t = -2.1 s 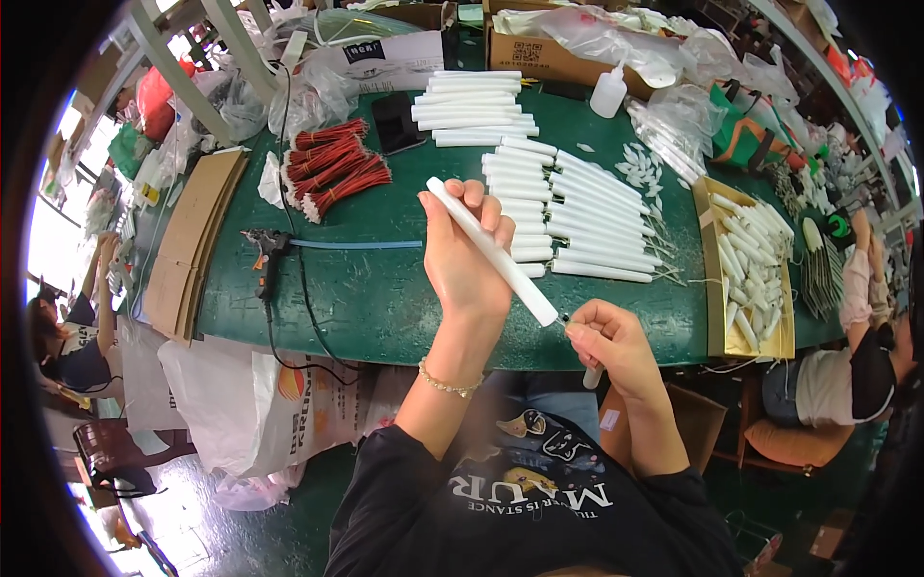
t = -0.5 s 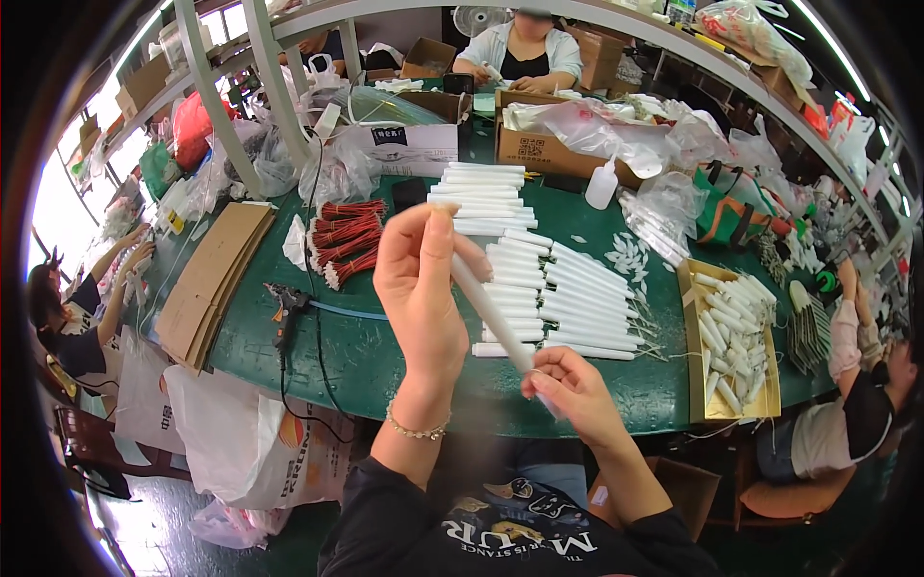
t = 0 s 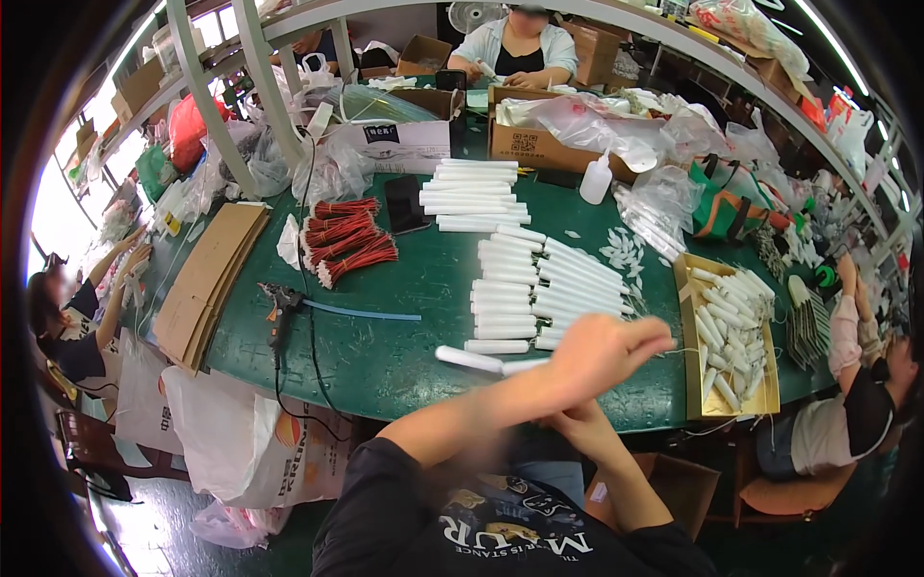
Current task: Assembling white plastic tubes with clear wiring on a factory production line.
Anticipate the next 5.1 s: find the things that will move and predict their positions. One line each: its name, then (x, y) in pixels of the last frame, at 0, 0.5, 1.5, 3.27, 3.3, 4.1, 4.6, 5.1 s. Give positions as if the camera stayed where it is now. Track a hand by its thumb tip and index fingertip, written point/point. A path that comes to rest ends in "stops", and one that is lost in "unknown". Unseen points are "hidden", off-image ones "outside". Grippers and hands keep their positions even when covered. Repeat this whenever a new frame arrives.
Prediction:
long white plastic tube: (528, 366) (557, 376) (564, 352) stops
short white tube with wire: (469, 359) (480, 379) (501, 350) (489, 345) stops
long white plastic tube: hidden hidden hidden hidden hidden (472, 222) (469, 216) (556, 382)
left hand: (666, 346)/(659, 338) (633, 403)/(633, 396) (489, 359)/(513, 343) (387, 233)/(399, 208) (360, 223)/(365, 196) (463, 217)/(465, 200) (455, 203)/(453, 193) (548, 385)/(549, 384)
right hand: (542, 408)/(539, 387) (592, 467)/(586, 468) (594, 361)/(600, 350) (607, 356)/(610, 349) (606, 355)/(609, 349) (690, 349)/(695, 342) (733, 365)/(741, 352) (739, 373)/(743, 358)

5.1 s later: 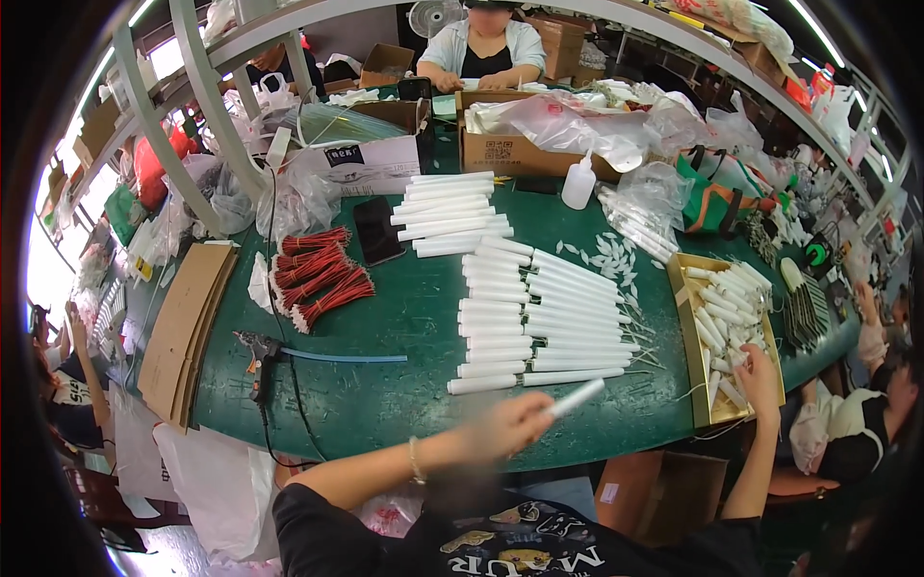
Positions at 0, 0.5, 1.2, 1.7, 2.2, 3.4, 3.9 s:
long white plastic tube: (560, 407) (552, 418) (550, 422) (551, 422) (549, 423) (600, 386) (567, 373)
short white tube with wire: hidden hidden hidden hidden (734, 339) (706, 385) (639, 425)
left hand: (552, 414)/(553, 410) (554, 429)/(556, 425) (551, 434)/(551, 428) (552, 434)/(551, 427) (550, 433)/(553, 429) (627, 411)/(627, 393) (599, 384)/(600, 392)
right hand: (743, 368)/(746, 353) (777, 332)/(777, 328) (786, 317)/(782, 307) (758, 342)/(757, 334) (752, 348)/(745, 335) (690, 377)/(690, 348) (615, 413)/(622, 376)

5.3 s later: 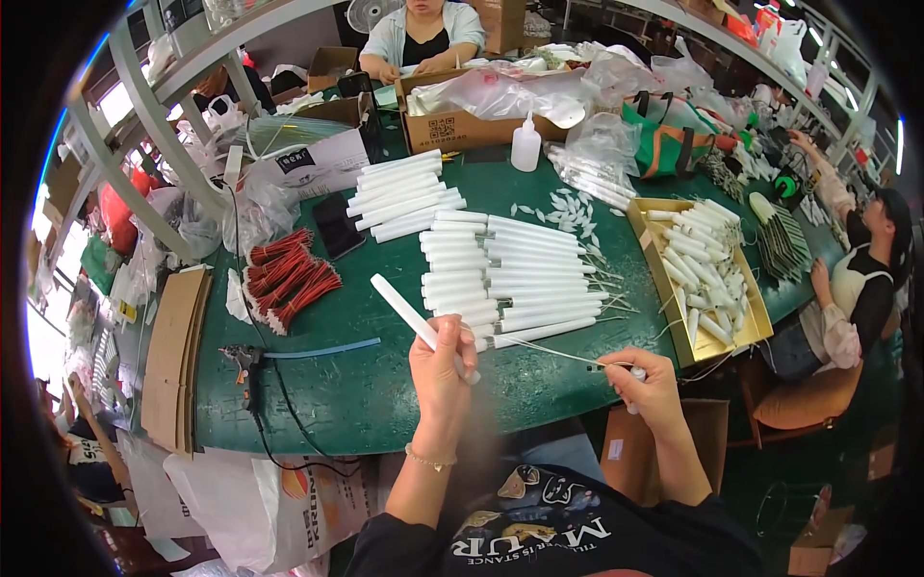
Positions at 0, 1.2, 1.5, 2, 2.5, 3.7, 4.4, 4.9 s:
long white plastic tube: (423, 329) (438, 354) (441, 363) (433, 349) (434, 352) (415, 349) (445, 336) (443, 321)
short white tube with wire: (634, 391) (651, 387) (649, 396) (625, 374) (641, 380) (625, 398) (568, 402) (550, 414)
left hand: (445, 315)/(457, 327) (468, 355)/(460, 342) (469, 368)/(462, 356) (419, 324)/(437, 319) (411, 333)/(425, 323) (388, 333)/(400, 323) (419, 322)/(436, 296) (407, 318)/(441, 296)
right hand: (609, 367)/(604, 360) (631, 362)/(629, 355) (630, 375)/(629, 368) (619, 329)/(614, 316) (654, 332)/(652, 315) (607, 372)/(602, 367) (547, 365)/(539, 360) (536, 362)/(523, 365)

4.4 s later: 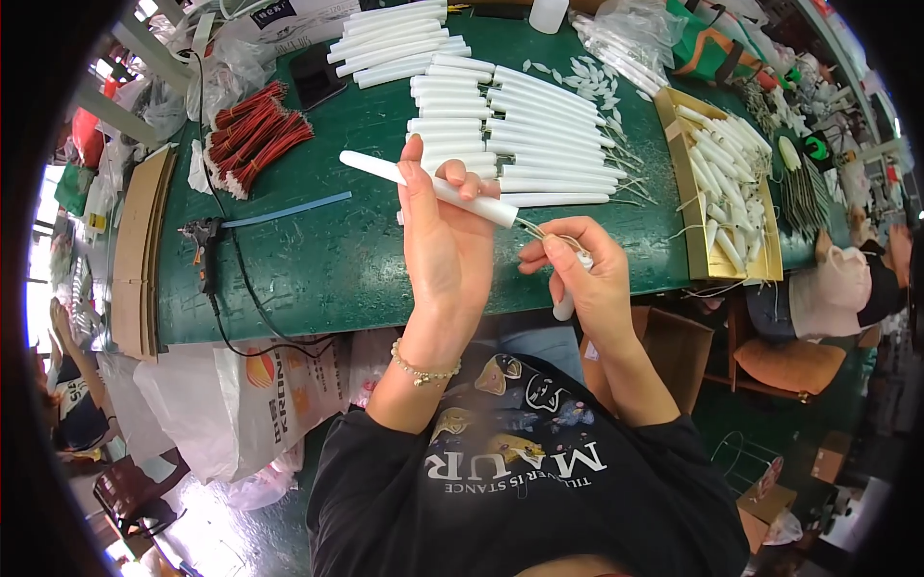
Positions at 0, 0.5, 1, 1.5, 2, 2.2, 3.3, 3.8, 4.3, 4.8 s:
long white plastic tube: (429, 186) (427, 166) (426, 169) (445, 172) (471, 181) (483, 194) (469, 204) (383, 39) (513, 119) (527, 131)
short white tube with wire: (572, 287) (546, 299) (541, 309) (544, 308) (556, 303) (574, 299) (583, 280) (387, 124) (439, 126) (442, 123)
left hand: (397, 166)/(422, 138) (381, 158)/(428, 134) (384, 159)/(425, 134) (398, 156)/(441, 137) (430, 164)/(466, 144) (401, 154)/(430, 124) (337, 151)/(377, 127) unknown
right hand: (553, 236)/(543, 229) (538, 232)/(521, 233) (531, 234)/(517, 239) (531, 236)/(517, 238) (529, 248)/(520, 231) (546, 240)/(536, 233) (545, 234)/(534, 226) (528, 249)/(522, 214) (586, 278)/(575, 258) (745, 219)/(747, 219)

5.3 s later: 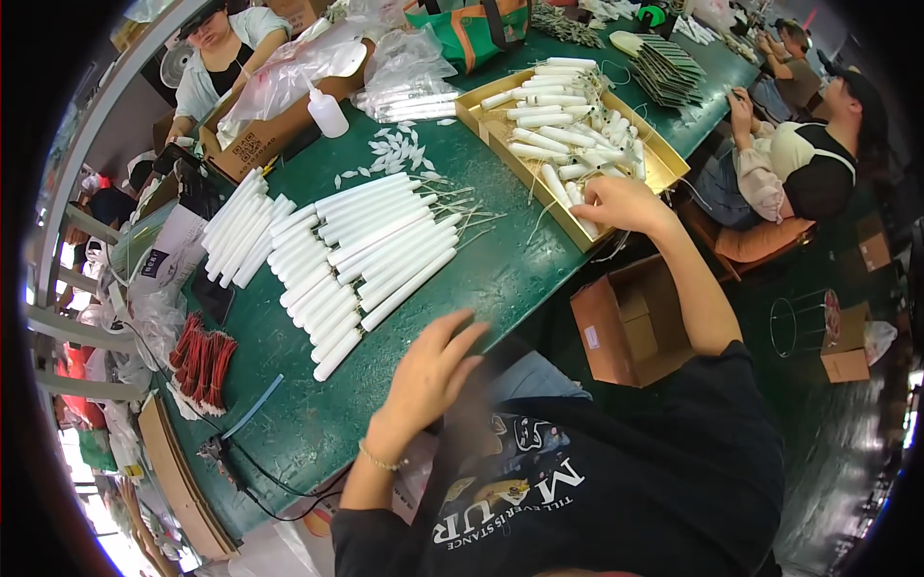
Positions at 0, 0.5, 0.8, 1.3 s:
short white tube with wire: (580, 209) (646, 94) (599, 126) (482, 356)
left hand: (475, 359)/(483, 324) (454, 364)/(454, 338) (455, 361)/(461, 338) (409, 347)/(433, 322)
right hand: (578, 210)/(598, 207) (650, 109)/(638, 103) (607, 138)/(593, 120) (495, 371)/(456, 327)

